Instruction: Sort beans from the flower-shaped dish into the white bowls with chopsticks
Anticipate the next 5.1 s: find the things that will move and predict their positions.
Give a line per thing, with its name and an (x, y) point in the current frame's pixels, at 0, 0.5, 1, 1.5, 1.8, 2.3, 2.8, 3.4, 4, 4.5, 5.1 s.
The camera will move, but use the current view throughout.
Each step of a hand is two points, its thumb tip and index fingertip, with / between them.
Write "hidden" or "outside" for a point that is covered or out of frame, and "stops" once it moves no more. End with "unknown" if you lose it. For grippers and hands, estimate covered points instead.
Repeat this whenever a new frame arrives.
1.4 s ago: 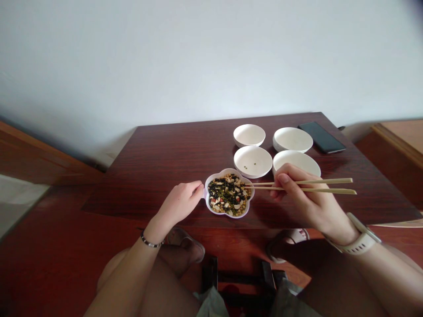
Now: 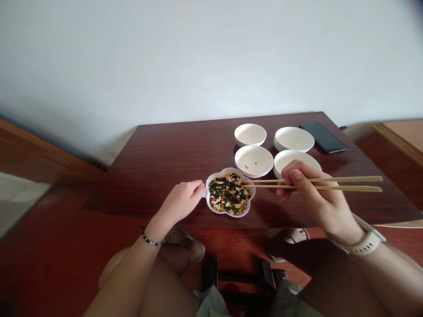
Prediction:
pair of wooden chopsticks: (312, 184) (352, 170) (346, 175) (319, 183) (302, 189) (295, 193) (300, 191) (340, 172) (351, 168) (328, 178) (299, 190)
red bean: hidden hidden hidden hidden hidden (240, 198) (241, 196) (269, 167) (284, 168) stops
right hand: (292, 173)/(289, 190) (358, 157)/(353, 169) (338, 161)/(332, 174) (299, 172)/(295, 188) (287, 179)/(280, 194) (279, 186)/(274, 201) (286, 182)/(279, 198) (352, 160)/(334, 174) (357, 153)/(342, 166) unknown

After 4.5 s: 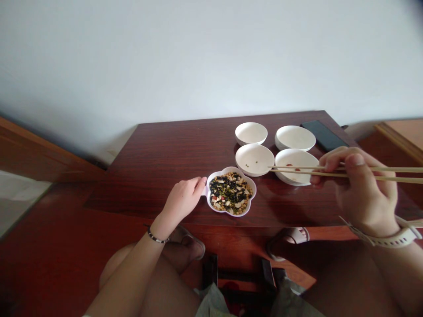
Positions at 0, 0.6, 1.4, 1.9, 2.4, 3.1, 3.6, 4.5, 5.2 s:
pair of wooden chopsticks: (336, 173) (306, 186) (316, 166) (354, 158) (364, 157) (339, 161) (316, 172) (291, 184) (285, 190)
pale yellow bean: hidden hidden (252, 175) (279, 158) (290, 154) hidden hidden (301, 163) (301, 163)

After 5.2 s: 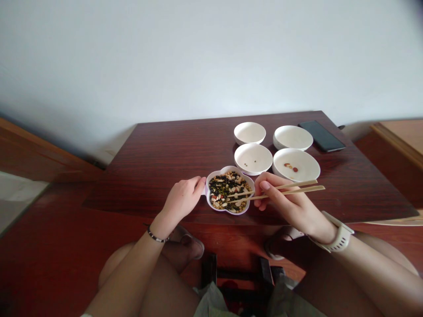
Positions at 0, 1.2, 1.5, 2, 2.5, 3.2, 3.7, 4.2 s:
pair of wooden chopsticks: (276, 193) (274, 193) (277, 193) (284, 188) (284, 186) (310, 173) (317, 169) (293, 186)
small green bean: hidden hidden hidden hidden (230, 194) (241, 177) (247, 164) (252, 171)
right hand: (263, 186)/(259, 199) (261, 185)/(259, 200) (263, 184)/(260, 199) (271, 178)/(266, 193) (273, 175)/(268, 191) (297, 159)/(287, 175) (304, 155)/(291, 169) (274, 180)/(273, 191)

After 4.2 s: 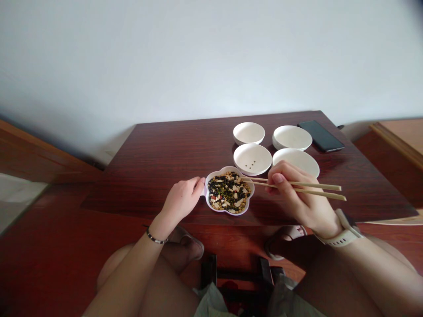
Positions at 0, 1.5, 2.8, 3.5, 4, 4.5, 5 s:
pair of wooden chopsticks: (294, 186) (328, 146) (310, 133) (321, 156) (287, 172) (278, 177) (292, 173)
small yellow bean: hidden (256, 142) (246, 139) (246, 139) hidden hidden hidden
right hand: (275, 179)/(273, 191) (326, 127)/(308, 144) (307, 117)/(293, 132) (314, 139)/(298, 155) (277, 159)/(268, 176) (267, 168)/(262, 183) (282, 159)/(274, 175)

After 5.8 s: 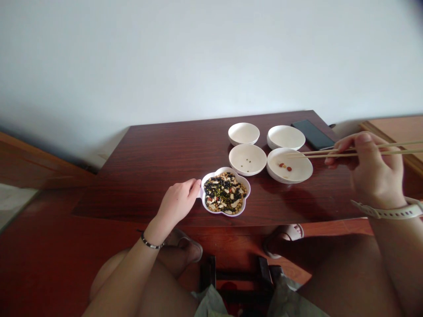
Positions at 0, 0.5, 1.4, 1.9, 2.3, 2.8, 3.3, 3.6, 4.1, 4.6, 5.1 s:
pair of wooden chopsticks: (356, 152) (349, 154) (284, 177) (281, 182) (285, 180) (282, 180) (311, 172) (344, 161) (354, 156) (348, 159) (303, 174)
reddish-brown bean: hidden hidden hidden hidden hidden (234, 188) (240, 176) (263, 157) (276, 164) stops
right hand: (354, 137)/(341, 151) (346, 137)/(331, 153) (273, 169)/(268, 185) (265, 176)/(266, 191) (271, 172)/(269, 188) (268, 173)/(266, 189) (298, 160)/(287, 178) (348, 145)/(327, 164) (372, 141)/(355, 156) (354, 142)/(337, 159) (293, 161)/(284, 178)

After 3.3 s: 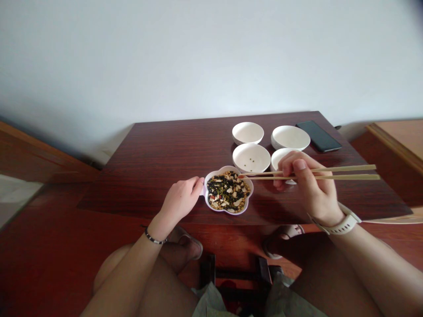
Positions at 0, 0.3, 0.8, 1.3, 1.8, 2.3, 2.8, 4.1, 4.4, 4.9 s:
pair of wooden chopsticks: (309, 174) (342, 165) (354, 160) (347, 163) (302, 176) (279, 180) (278, 183) (282, 176) stops
small white bowl: (248, 134) (248, 134) (248, 134) (248, 134) (248, 134) (248, 134) (248, 134) (248, 134) (249, 129) (234, 133)
reddish-brown bean: (242, 176) (265, 158) (278, 165) stops
left hand: (202, 180)/(199, 193) (201, 181)/(199, 193) (200, 181)/(197, 194) (201, 181)/(197, 194) (202, 180)/(199, 193) (202, 180)/(199, 192) (202, 179)/(199, 192) (226, 135)/(229, 125) (238, 137)/(246, 130) (229, 140)/(231, 139)
right hand: (297, 163)/(287, 180) (346, 150)/(326, 167) (373, 146)/(355, 160) (354, 146)/(337, 163) (292, 163)/(284, 180) (267, 173)/(264, 187) (265, 174)/(262, 188) (269, 167)/(266, 183) (271, 165)/(268, 181) (270, 164)/(266, 180)

